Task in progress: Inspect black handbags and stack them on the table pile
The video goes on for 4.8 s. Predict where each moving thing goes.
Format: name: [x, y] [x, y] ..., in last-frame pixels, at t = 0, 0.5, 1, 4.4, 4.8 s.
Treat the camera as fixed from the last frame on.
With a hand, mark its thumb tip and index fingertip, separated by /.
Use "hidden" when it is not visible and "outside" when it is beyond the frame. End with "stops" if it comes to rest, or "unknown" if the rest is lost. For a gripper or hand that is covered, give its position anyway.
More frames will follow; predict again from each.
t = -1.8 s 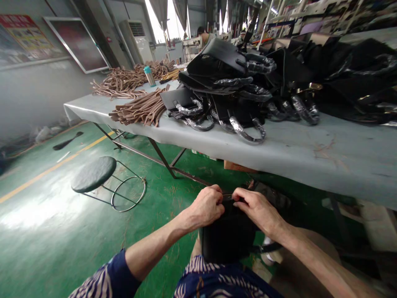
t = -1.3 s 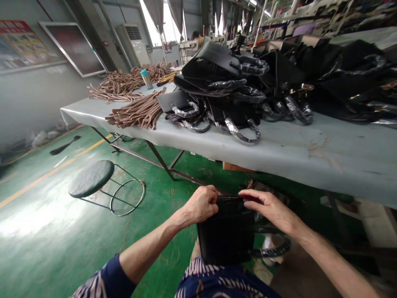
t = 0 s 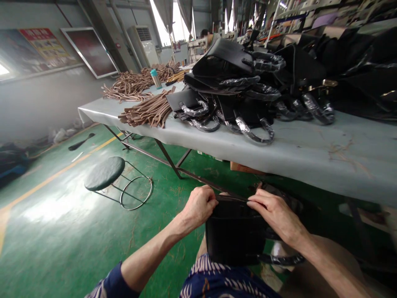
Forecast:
black handbag with plastic-wrapped handles: [235, 233] [236, 232] [235, 233] [294, 244] [274, 251]
left hand: [215, 202]/[213, 206] [213, 201]/[213, 205] [213, 201]/[213, 205] [258, 220]/[254, 188] [226, 214]/[241, 207]
right hand: [248, 199]/[247, 207] [242, 203]/[239, 201] [236, 201]/[237, 207] [315, 211]/[307, 212] [288, 214]/[291, 220]

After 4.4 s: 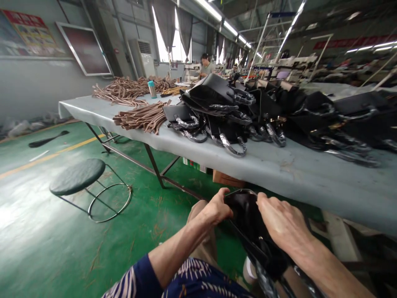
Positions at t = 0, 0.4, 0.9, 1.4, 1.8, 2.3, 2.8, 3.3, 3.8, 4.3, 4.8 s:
black handbag with plastic-wrapped handles: [256, 233] [241, 237] [226, 246] [228, 248] [229, 244] [230, 242] [234, 237] [235, 237] [235, 237] [232, 239] [231, 240]
left hand: [231, 217]/[230, 192] [207, 209]/[219, 205] [209, 219]/[221, 208] [221, 219]/[218, 220] [219, 223]/[216, 215] [218, 216]/[215, 217] [220, 199]/[218, 203] [222, 197]/[219, 200] [224, 198]/[228, 193] [226, 206]/[232, 201] [226, 205]/[226, 207]
right hand: [268, 205]/[264, 207] [252, 209]/[254, 214] [235, 216]/[235, 223] [235, 214]/[235, 220] [236, 214]/[236, 220] [235, 212]/[236, 218] [239, 212]/[240, 218] [239, 213]/[242, 220] [241, 213]/[242, 221] [236, 210]/[239, 220] [236, 210]/[237, 222]

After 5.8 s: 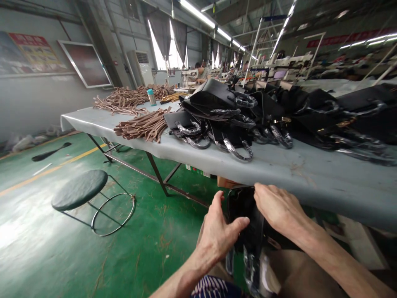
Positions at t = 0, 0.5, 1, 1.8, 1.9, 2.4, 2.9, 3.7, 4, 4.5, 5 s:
black handbag with plastic-wrapped handles: [248, 223] [231, 229] [226, 263] [226, 269] [225, 269] [225, 267] [226, 268] [225, 267] [227, 269] [228, 270] [231, 269]
right hand: [260, 194]/[257, 198] [271, 216]/[278, 229] [258, 241]/[259, 247] [253, 241]/[257, 250] [253, 242]/[258, 251] [251, 240]/[256, 250] [253, 241]/[260, 253] [242, 234]/[245, 238] [240, 233]/[245, 241] [237, 232]/[238, 239] [239, 232]/[245, 244]

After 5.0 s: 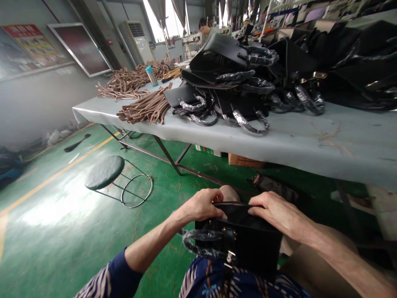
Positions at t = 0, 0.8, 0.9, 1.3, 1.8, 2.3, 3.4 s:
left hand: [225, 219]/[224, 204] [212, 208]/[218, 204] [214, 208]/[219, 205] [219, 207]/[223, 203] [215, 202]/[218, 204] [217, 208]/[221, 210] [215, 206]/[216, 204]
right hand: [250, 208]/[256, 219] [252, 205]/[263, 216] [253, 205]/[264, 216] [252, 204]/[263, 216] [250, 203]/[257, 214] [250, 202]/[254, 211] [244, 206]/[244, 203]

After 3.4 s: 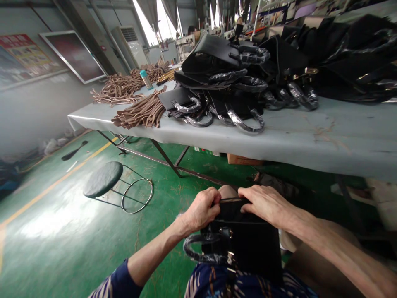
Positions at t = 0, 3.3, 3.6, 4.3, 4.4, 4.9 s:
left hand: [214, 208]/[215, 207] [211, 214]/[215, 212] [217, 211]/[216, 215] [198, 193]/[207, 205] [196, 196]/[206, 207] [216, 212]/[216, 218]

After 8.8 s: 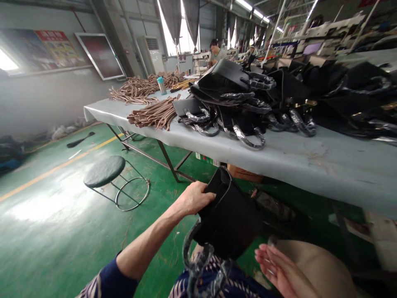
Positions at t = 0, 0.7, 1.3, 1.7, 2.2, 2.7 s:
black handbag with plastic-wrapped handles: [228, 218] [229, 209] [226, 244] [237, 243] [238, 248] [237, 251]
left hand: [213, 198]/[209, 204] [216, 206]/[207, 217] [184, 228]/[182, 223] [222, 231]/[243, 221] [221, 220]/[212, 227] [230, 258]/[233, 250]
right hand: [271, 245]/[265, 250] [255, 230]/[251, 214] [266, 235]/[274, 251] [257, 241]/[266, 254] [264, 238]/[270, 250] [263, 239]/[260, 244]

